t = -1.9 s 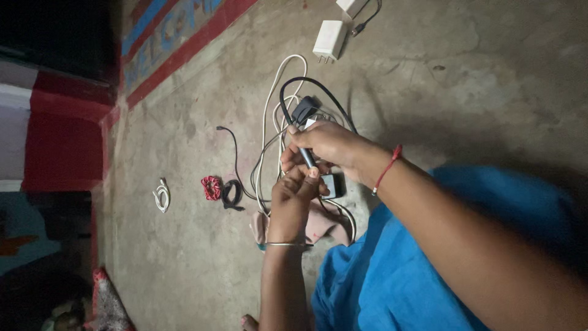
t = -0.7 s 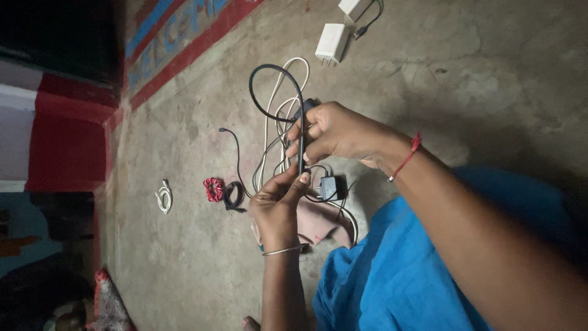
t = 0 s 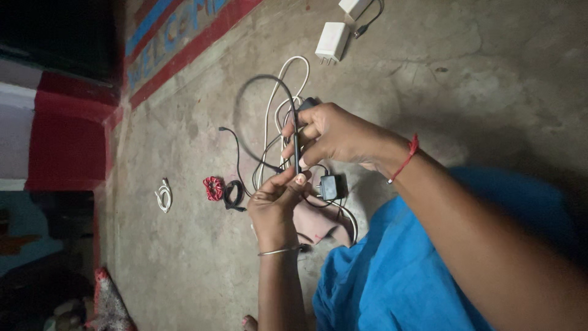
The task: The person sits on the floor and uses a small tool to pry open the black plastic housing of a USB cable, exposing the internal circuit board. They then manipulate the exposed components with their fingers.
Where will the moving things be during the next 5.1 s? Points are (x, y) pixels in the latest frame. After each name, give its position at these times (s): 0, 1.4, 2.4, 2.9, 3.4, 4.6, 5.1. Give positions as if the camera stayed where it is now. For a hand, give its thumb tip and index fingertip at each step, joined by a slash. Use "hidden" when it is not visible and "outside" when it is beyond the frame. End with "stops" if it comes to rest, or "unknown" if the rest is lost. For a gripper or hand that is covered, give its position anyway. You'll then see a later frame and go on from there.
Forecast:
thick black cable with plastic end housings: (292, 101) (297, 87) (343, 106) (345, 103) (321, 113) (287, 110) (290, 122)
left hand: (300, 178)/(295, 170) (293, 174)/(304, 176) (333, 178)/(320, 166) (367, 176)/(363, 168) (351, 160)/(339, 152) (336, 157)/(317, 147) (322, 159)/(320, 155)
right hand: (306, 166)/(287, 139) (301, 167)/(292, 156) (346, 118)/(346, 105) (355, 122)/(362, 116) (341, 143)/(340, 145) (317, 136)/(321, 130) (335, 150)/(335, 142)

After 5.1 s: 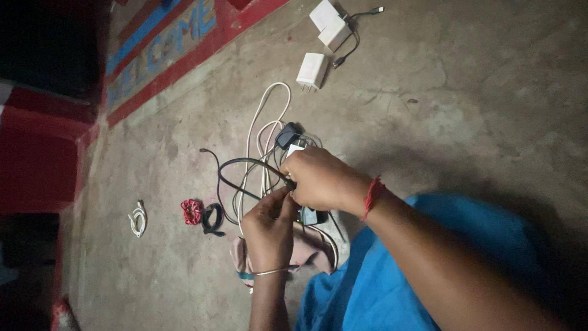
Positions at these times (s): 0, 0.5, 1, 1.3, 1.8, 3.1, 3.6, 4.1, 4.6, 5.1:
thick black cable with plastic end housings: (257, 163) (258, 169) (259, 168) (259, 171) (264, 172) (245, 186) (245, 186) (245, 188) (264, 158) (253, 163)
left hand: (289, 198)/(289, 193) (285, 201)/(281, 187) (287, 202)/(282, 190) (285, 200)/(280, 188) (283, 200)/(278, 189) (273, 214)/(269, 200) (273, 215)/(269, 201) (269, 207)/(265, 200) (295, 212)/(272, 176) (300, 218)/(275, 179)
right hand: (300, 192)/(300, 184) (297, 194)/(289, 186) (297, 196)/(289, 187) (288, 196)/(286, 185) (287, 197)/(285, 183) (283, 213)/(259, 166) (280, 219)/(258, 167) (282, 208)/(254, 169) (277, 191)/(272, 164) (283, 196)/(272, 167)

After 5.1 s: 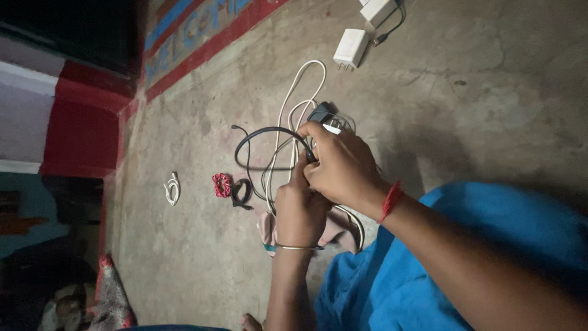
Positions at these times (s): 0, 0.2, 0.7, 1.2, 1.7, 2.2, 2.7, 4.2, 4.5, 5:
thick black cable with plastic end housings: (283, 131) (283, 133) (281, 136) (288, 144) (278, 172) (281, 160) (287, 151) (297, 182) (299, 182) (303, 188)
left hand: (328, 189)/(304, 148) (322, 188)/(305, 148) (316, 176)/(305, 149) (319, 180)/(306, 156) (288, 169)/(288, 166) (300, 168)/(306, 176) (284, 169)/(276, 157) (289, 170)/(288, 162) (292, 171)/(290, 163) (298, 173)/(295, 162)
right hand: (312, 166)/(303, 135) (310, 166)/(299, 134) (309, 166)/(297, 136) (309, 165)/(301, 151) (306, 175)/(302, 165) (297, 153)/(293, 146) (293, 151)/(285, 145) (294, 159)/(290, 147) (294, 155)/(292, 146) (297, 152)/(293, 144)

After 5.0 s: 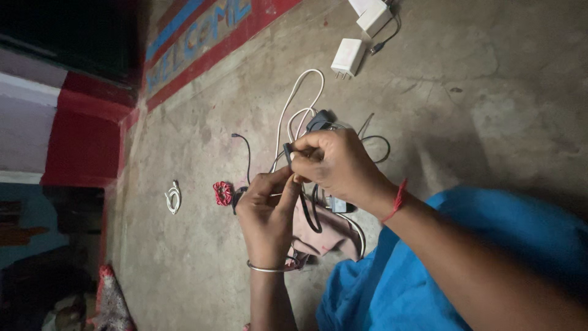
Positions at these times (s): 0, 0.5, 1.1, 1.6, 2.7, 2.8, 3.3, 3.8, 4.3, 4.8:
thick black cable with plastic end housings: (301, 195) (300, 197) (297, 189) (300, 189) (298, 189) (297, 191) (304, 193) (296, 171) (300, 180) (314, 190)
left hand: (296, 180)/(293, 169) (297, 183)/(294, 174) (294, 186)/(290, 174) (291, 189)/(286, 183) (291, 184)/(286, 175) (294, 184)/(290, 174) (298, 182)/(299, 174) (284, 175)/(296, 175) (281, 172)/(283, 158) (280, 177)/(283, 159)
right hand: (295, 159)/(291, 151) (295, 156)/(288, 149) (299, 158)/(289, 159) (304, 161)/(297, 167) (298, 162)/(286, 157) (300, 159)/(287, 152) (300, 167)/(285, 150) (293, 173)/(285, 148) (298, 181)/(284, 148) (304, 179)/(305, 175)

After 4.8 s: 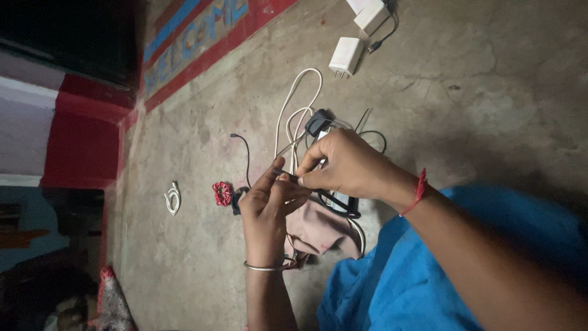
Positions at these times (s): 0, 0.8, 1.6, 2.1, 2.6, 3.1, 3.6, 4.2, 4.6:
thick black cable with plastic end housings: (314, 189) (318, 195) (317, 198) (318, 198) (308, 193) (297, 186) (317, 196) stops
left hand: (281, 177)/(283, 159) (288, 183)/(283, 162) (295, 189)/(288, 167) (293, 188)/(286, 168) (293, 193)/(287, 169) (285, 186)/(280, 168) (284, 183)/(288, 173) (280, 176)/(294, 176) (278, 177)/(290, 172)
right hand: (305, 179)/(306, 174) (306, 185)/(307, 181) (312, 190)/(304, 183) (314, 193)/(306, 188) (311, 196)/(290, 175) (304, 195)/(282, 165) (310, 179)/(297, 167) (309, 180)/(294, 169) (316, 182)/(294, 177)

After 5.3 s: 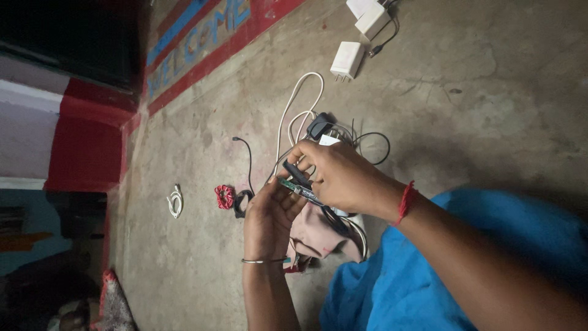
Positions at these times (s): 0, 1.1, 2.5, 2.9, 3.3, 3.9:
left hand: (272, 181)/(290, 175) (265, 186)/(287, 168) (269, 181)/(290, 169) (273, 182)/(289, 165) (280, 181)/(288, 167) (297, 192)/(287, 166)

